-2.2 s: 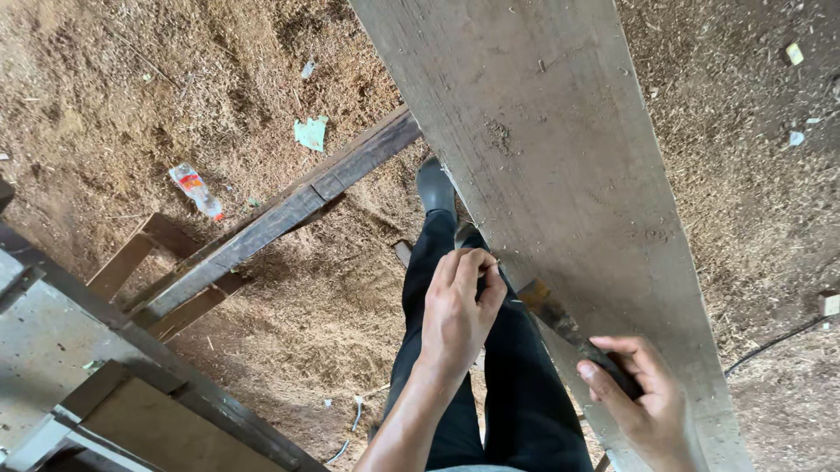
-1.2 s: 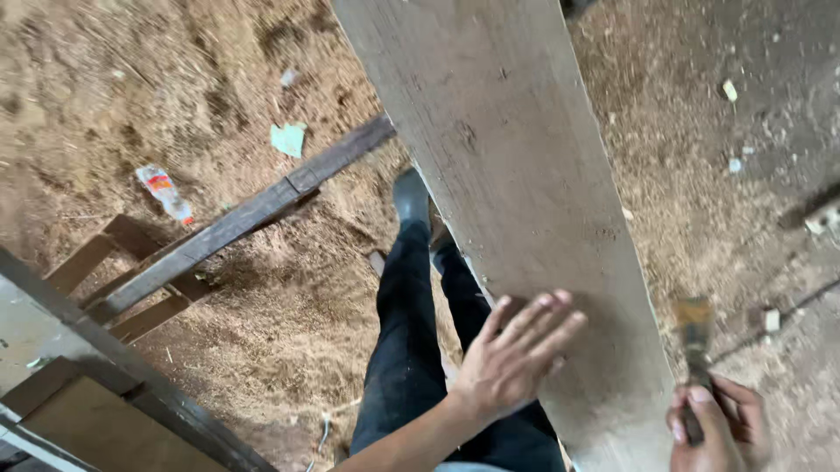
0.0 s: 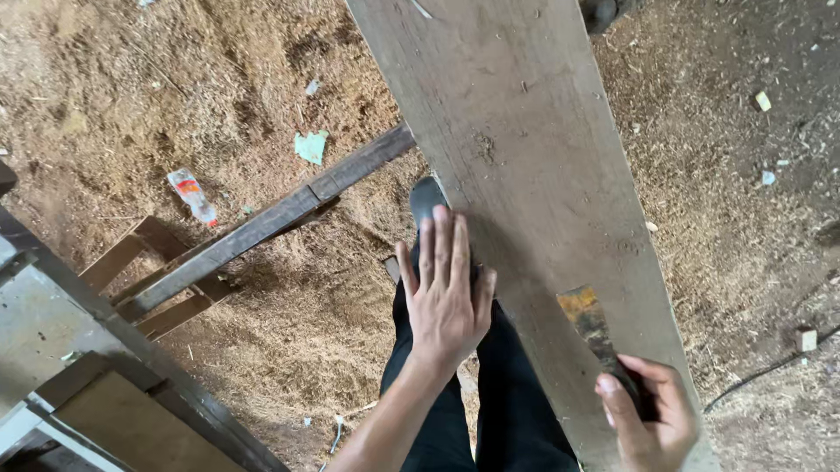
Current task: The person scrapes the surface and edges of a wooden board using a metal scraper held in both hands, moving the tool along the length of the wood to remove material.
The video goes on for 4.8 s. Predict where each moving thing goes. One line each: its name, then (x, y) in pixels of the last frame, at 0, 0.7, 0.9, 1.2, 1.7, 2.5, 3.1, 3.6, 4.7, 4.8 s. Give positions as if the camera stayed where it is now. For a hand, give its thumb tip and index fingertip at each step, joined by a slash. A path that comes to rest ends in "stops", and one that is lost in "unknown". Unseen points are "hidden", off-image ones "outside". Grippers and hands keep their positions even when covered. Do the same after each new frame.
rusty metal scraper with dark handle: (604, 351) (602, 329) (590, 334) (554, 350) (543, 369) (537, 353) (524, 345) (542, 349) (528, 346) (524, 340)
left hand: (500, 280)/(477, 228) (513, 260)/(508, 204) (474, 246)/(446, 197) (460, 297)/(446, 268) (565, 400)/(530, 412) (561, 376)/(568, 383) (547, 357)/(565, 362) (551, 368)/(550, 407) (543, 361)/(555, 390) (529, 359)/(549, 381)
right hand: (609, 388)/(624, 368) (606, 365)/(624, 344) (596, 373)/(609, 350) (565, 383)/(572, 365) (554, 391)/(564, 373) (553, 381)/(559, 353) (551, 371)/(555, 346) (554, 380)/(562, 356) (546, 378)/(549, 343) (551, 376)/(543, 337)

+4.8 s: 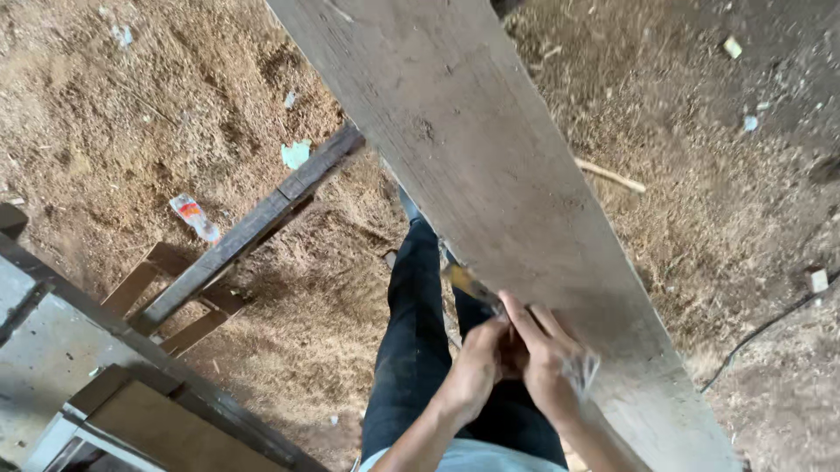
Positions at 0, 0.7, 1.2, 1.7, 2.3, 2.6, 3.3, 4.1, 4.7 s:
rusty metal scraper with dark handle: (495, 304) (499, 297) (486, 298) (494, 292) (491, 296) (490, 296) (498, 286) (514, 310) (511, 324)
left hand: (501, 320)/(522, 338) (506, 309)/(518, 324) (495, 309)/(517, 313) (506, 297)/(503, 333) (507, 315)/(522, 327) (505, 310)/(519, 325) (518, 308)/(539, 315) (536, 334)/(548, 349) (530, 340)/(540, 353)
right hand: (525, 334)/(511, 299) (508, 322)/(514, 305) (513, 324)/(508, 293) (505, 304)/(507, 299) (501, 324)/(505, 321) (500, 321)/(503, 312) (503, 310)/(512, 294) (523, 336)/(527, 330) (513, 341)/(519, 333)

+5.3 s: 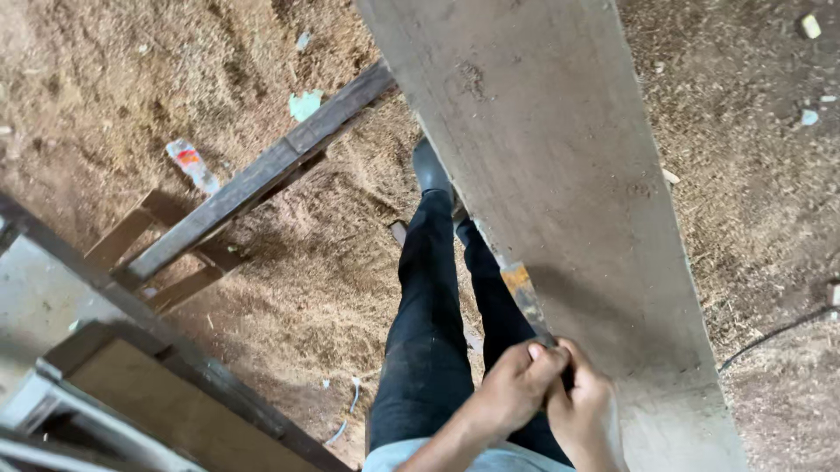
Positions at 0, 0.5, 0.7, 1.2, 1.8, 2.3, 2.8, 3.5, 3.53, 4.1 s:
rusty metal scraper with dark handle: (537, 324) (522, 306) (523, 328) (525, 309) (534, 342) (542, 356) (546, 350) (535, 317) (538, 324) (540, 330)
left hand: (560, 344)/(564, 363) (549, 342)/(554, 364) (544, 341)/(552, 356) (550, 347)/(561, 369) (559, 362)/(564, 382) (566, 379)/(569, 401) (572, 373)/(570, 396) (558, 343)/(553, 372) (558, 345)/(554, 373) (562, 353)/(560, 376)
right hand: (540, 348)/(544, 329) (532, 347)/(539, 336) (529, 348)/(537, 332) (542, 354)/(550, 340) (542, 363)/(550, 348) (553, 380)/(556, 364) (552, 371)/(556, 357) (545, 349)/(544, 339) (546, 351)/(546, 339) (547, 358)/(552, 347)

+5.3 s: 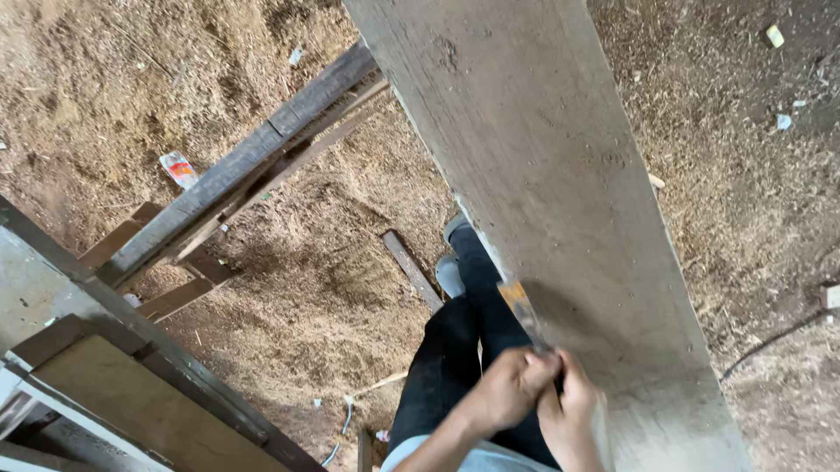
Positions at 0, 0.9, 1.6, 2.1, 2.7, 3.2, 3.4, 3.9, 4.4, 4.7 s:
rusty metal scraper with dark handle: (534, 334) (553, 357) (552, 362) (541, 337) (526, 315) (524, 311) (515, 301) (536, 310) (508, 306) (524, 308)
left hand: (556, 355)/(560, 373) (571, 383)/(569, 403) (569, 383)/(574, 397) (566, 362)/(560, 381) (549, 339)/(550, 358) (543, 329)/(546, 348) (539, 320)/(539, 341) (561, 335)/(561, 358) (530, 327)/(536, 348) (552, 336)/(551, 357)
right hand: (539, 359)/(546, 344) (556, 386)/(562, 374) (553, 382)/(560, 365) (547, 365)/(555, 349) (533, 350)/(539, 335) (529, 337)/(533, 321) (522, 332)/(523, 318) (549, 349)/(550, 329) (524, 346)/(530, 320) (544, 353)/(549, 333)

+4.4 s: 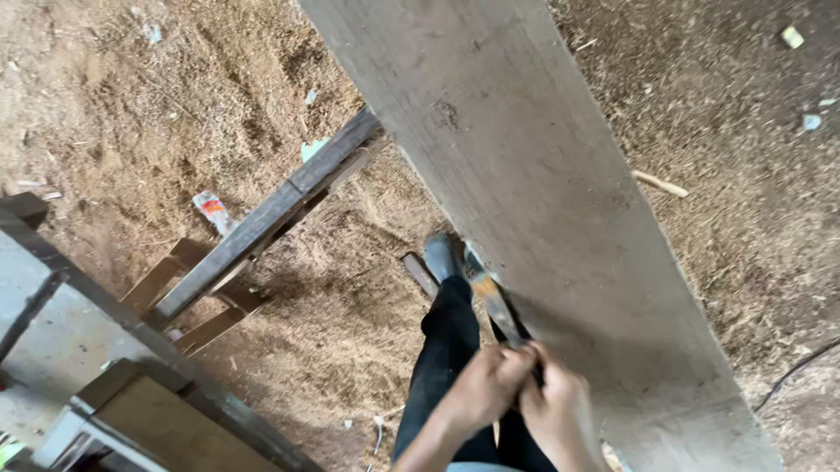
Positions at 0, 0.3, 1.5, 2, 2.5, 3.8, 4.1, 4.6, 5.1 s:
rusty metal scraper with dark handle: (508, 329) (524, 330) (548, 364) (535, 367) (542, 351) (534, 346) (550, 368) (537, 347) (537, 354)
left hand: (528, 350)/(536, 369) (550, 357)/(551, 377) (558, 383)/(572, 390) (541, 380)/(564, 385) (557, 379)/(570, 385) (553, 369)/(560, 393) (563, 376)/(571, 393) (554, 378)/(566, 389) (562, 383)/(571, 393)
right hand: (526, 367)/(531, 341) (546, 372)/(550, 352) (551, 390)/(547, 379) (548, 381)/(545, 365) (545, 380)/(549, 362) (550, 387)/(554, 376) (554, 395)/(559, 385) (548, 380)/(553, 373) (551, 386)/(553, 380)

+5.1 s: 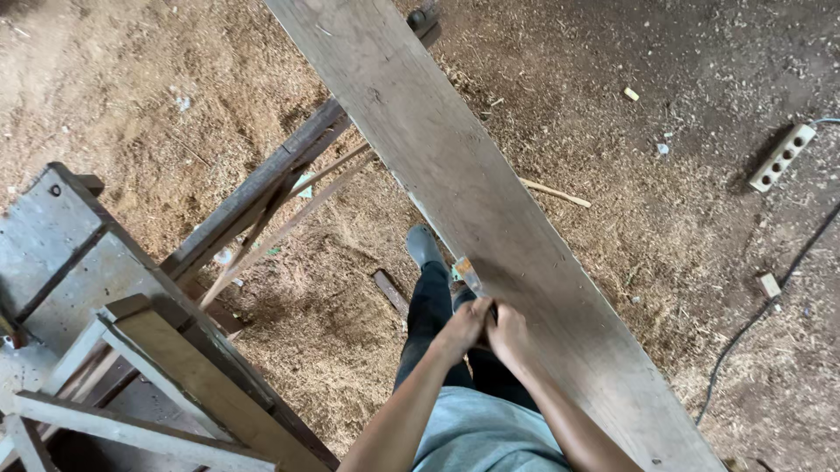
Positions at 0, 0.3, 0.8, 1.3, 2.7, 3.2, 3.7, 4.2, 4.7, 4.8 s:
rusty metal scraper with dark handle: (476, 288) (473, 287) (487, 298) (496, 306) (502, 313) (510, 315) (510, 322) (500, 309) (502, 311) (496, 305)
left hand: (491, 300)/(503, 315) (490, 301)/(502, 317) (498, 305)/(508, 324) (503, 307)/(512, 322) (517, 325)/(530, 336) (520, 325)/(529, 337) (518, 326)/(530, 335) (517, 322)/(528, 332) (506, 313)/(525, 324) (510, 317)/(526, 327)
right hand: (489, 312)/(493, 312) (490, 316)/(494, 314) (497, 319)/(500, 316) (499, 317)/(500, 315) (514, 336)/(518, 334) (517, 332)/(517, 330) (517, 335)/(517, 333) (511, 336)/(516, 340) (509, 331)/(513, 333) (510, 332)/(512, 330)

